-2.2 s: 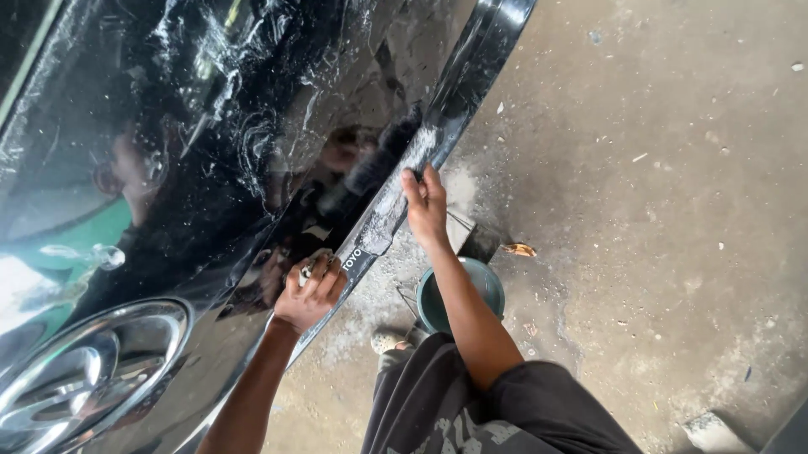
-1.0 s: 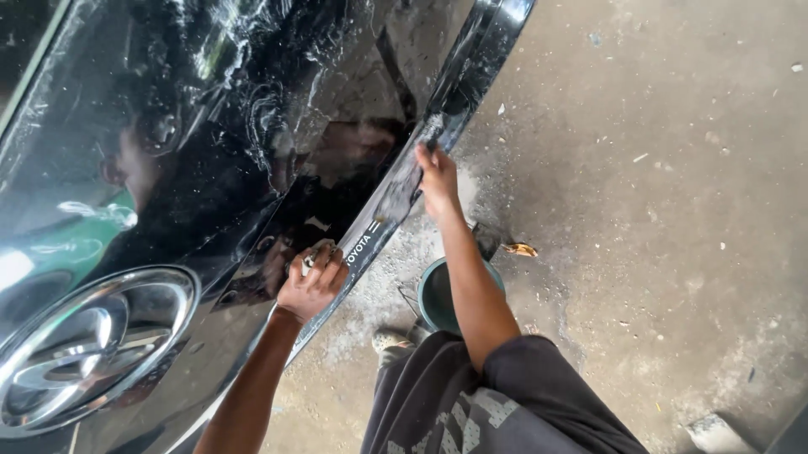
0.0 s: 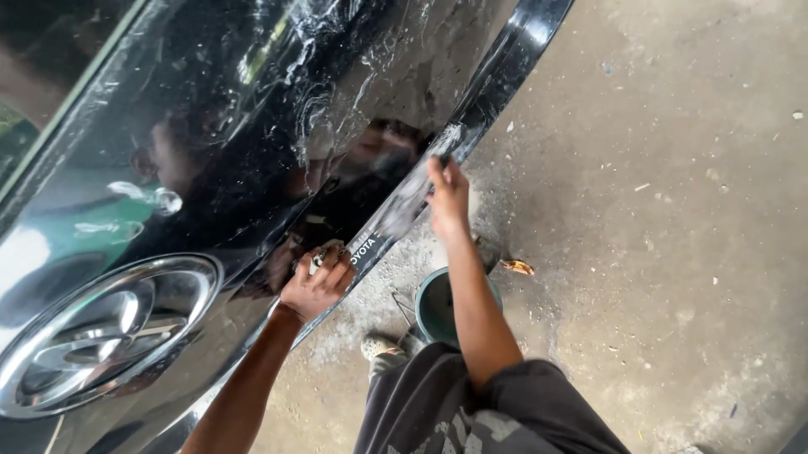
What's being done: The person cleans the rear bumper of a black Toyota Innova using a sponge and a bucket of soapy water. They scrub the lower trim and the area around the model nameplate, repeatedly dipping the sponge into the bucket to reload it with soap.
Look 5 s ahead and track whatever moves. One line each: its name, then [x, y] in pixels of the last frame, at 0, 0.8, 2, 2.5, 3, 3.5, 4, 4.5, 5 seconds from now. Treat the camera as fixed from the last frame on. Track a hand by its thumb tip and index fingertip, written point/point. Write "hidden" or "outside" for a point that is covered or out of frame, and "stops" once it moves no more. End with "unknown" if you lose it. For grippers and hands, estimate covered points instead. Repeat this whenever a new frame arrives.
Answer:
long black sanding block: [423, 180] [396, 208] [408, 193] [437, 156] [401, 209] [430, 161] [419, 188] [433, 166] [423, 183]
crumpled off-white sponge rag: [326, 256] [318, 261] [395, 128] [331, 225] [333, 231] [335, 234] [336, 226] [337, 233] [338, 226]
left hand: [341, 268]/[343, 262] [340, 276]/[336, 272] [425, 150]/[424, 143] [354, 247]/[360, 234] [357, 248]/[362, 238] [361, 244]/[360, 238] [364, 241]/[362, 234] stops
right hand: [433, 159]/[432, 155] [404, 197]/[404, 190] [414, 181]/[418, 180] [444, 145]/[443, 141] [411, 192]/[425, 179] [432, 155]/[448, 151] [423, 178]/[435, 167] [439, 156]/[438, 151] [430, 169]/[437, 157]

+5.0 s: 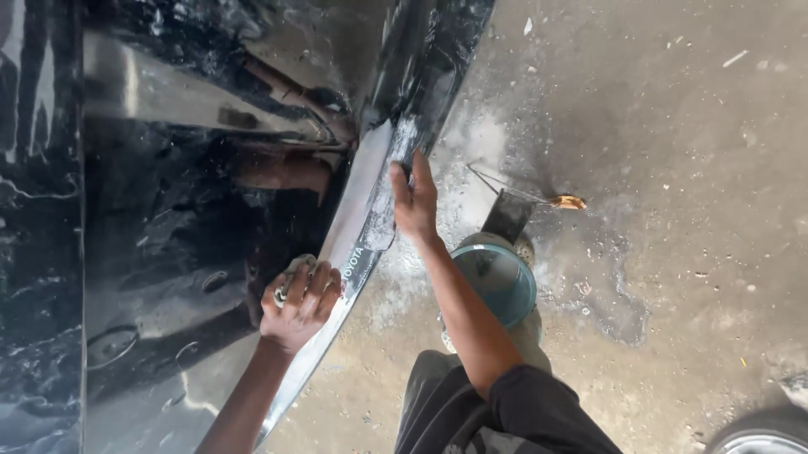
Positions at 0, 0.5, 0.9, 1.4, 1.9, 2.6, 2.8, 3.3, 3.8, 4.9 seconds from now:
long black sanding block: [393, 183] [410, 126] [409, 136] [367, 232] [364, 238] [360, 241] [335, 294] [286, 373] [264, 401] [263, 390]
crumpled off-white sponge rag: [297, 274] [297, 275] [296, 266] [297, 273] [299, 266] [280, 317] [250, 380] hidden hidden outside
left hand: [337, 277]/[329, 272] [330, 277]/[329, 272] [329, 276]/[328, 270] [330, 277]/[327, 274] [331, 272]/[331, 265] [299, 336]/[296, 331] [274, 395]/[268, 399] outside outside outside
right hand: [395, 166]/[405, 142] [413, 112]/[413, 105] [410, 126]/[410, 118] [368, 225]/[387, 198] [357, 233]/[380, 206] [362, 230]/[385, 201] [334, 292]/[360, 265] [280, 379]/[320, 338] [271, 395]/[296, 370] [262, 388]/[282, 363]

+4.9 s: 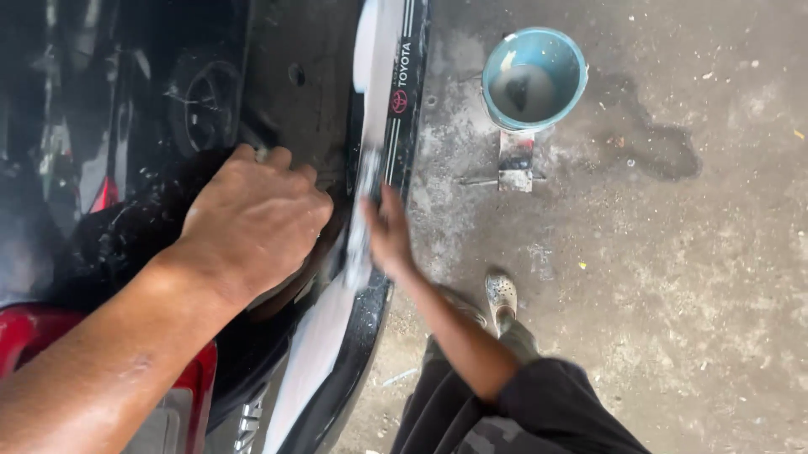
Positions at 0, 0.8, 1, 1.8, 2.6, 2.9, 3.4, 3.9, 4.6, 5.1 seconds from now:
long black sanding block: [364, 217] [359, 239] [373, 208] [379, 211] [384, 169] [375, 170] [387, 130] [374, 159] [387, 133] [382, 141]
crumpled off-white sponge rag: [261, 156] [260, 146] [261, 157] [263, 147] [261, 155] [257, 164] [252, 169] [246, 166] [247, 173] [252, 152]
left hand: [294, 226]/[291, 217] [290, 216]/[282, 212] [290, 230]/[279, 224] [290, 225]/[286, 214] [284, 232]/[279, 225] [287, 236]/[285, 229] [286, 224]/[285, 214] [284, 225]/[288, 213] [282, 227]/[291, 212] [289, 213]/[308, 189]
right hand: [364, 200]/[374, 181] [359, 218]/[364, 208] [372, 194]/[379, 185] [374, 193]/[380, 178] [377, 158]/[391, 141] [376, 155]/[391, 139] [384, 116]/[389, 97] [377, 138]/[393, 124] [385, 112]/[398, 96] [381, 133]/[388, 115]

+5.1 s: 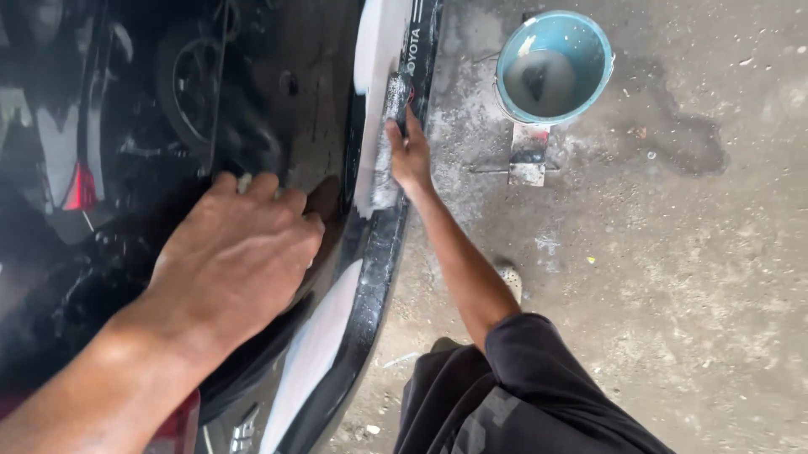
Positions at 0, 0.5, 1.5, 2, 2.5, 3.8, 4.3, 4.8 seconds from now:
long black sanding block: [390, 143] [378, 179] [365, 224] [384, 180] [391, 165] hidden hidden [353, 236]
crumpled off-white sponge rag: [245, 183] [254, 177] [247, 180] [249, 179] [250, 181] hidden hidden [259, 219]
left hand: [284, 247]/[305, 219] [293, 252]/[289, 244] [277, 256]/[275, 239] [285, 251]/[297, 232] [286, 253]/[288, 243] unknown
right hand: [389, 135]/[397, 114] [384, 166]/[403, 143] [364, 212]/[366, 197] [382, 163]/[395, 144] [386, 148]/[388, 135] outside outside [395, 17]/outside

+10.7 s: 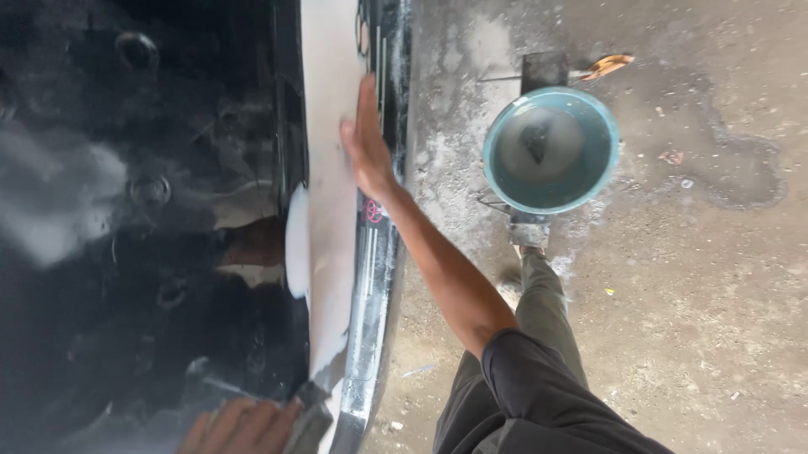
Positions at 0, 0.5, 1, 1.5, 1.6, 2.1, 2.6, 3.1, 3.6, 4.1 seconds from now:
long black sanding block: hidden [386, 371] [590, 261] [767, 160] [764, 154] [732, 173] [676, 337] [628, 453] outside outside
crumpled off-white sponge rag: hidden hidden [537, 260] [539, 129] [536, 137] [545, 159] [371, 433] hidden hidden hidden
right hand: [350, 125]/[371, 77] [401, 425]/[405, 351] [576, 282]/[595, 245] [738, 149]/[764, 116] [736, 144]/[761, 112] [700, 167]/[713, 130] [657, 322]/[677, 297] [609, 447]/[628, 421] outside outside

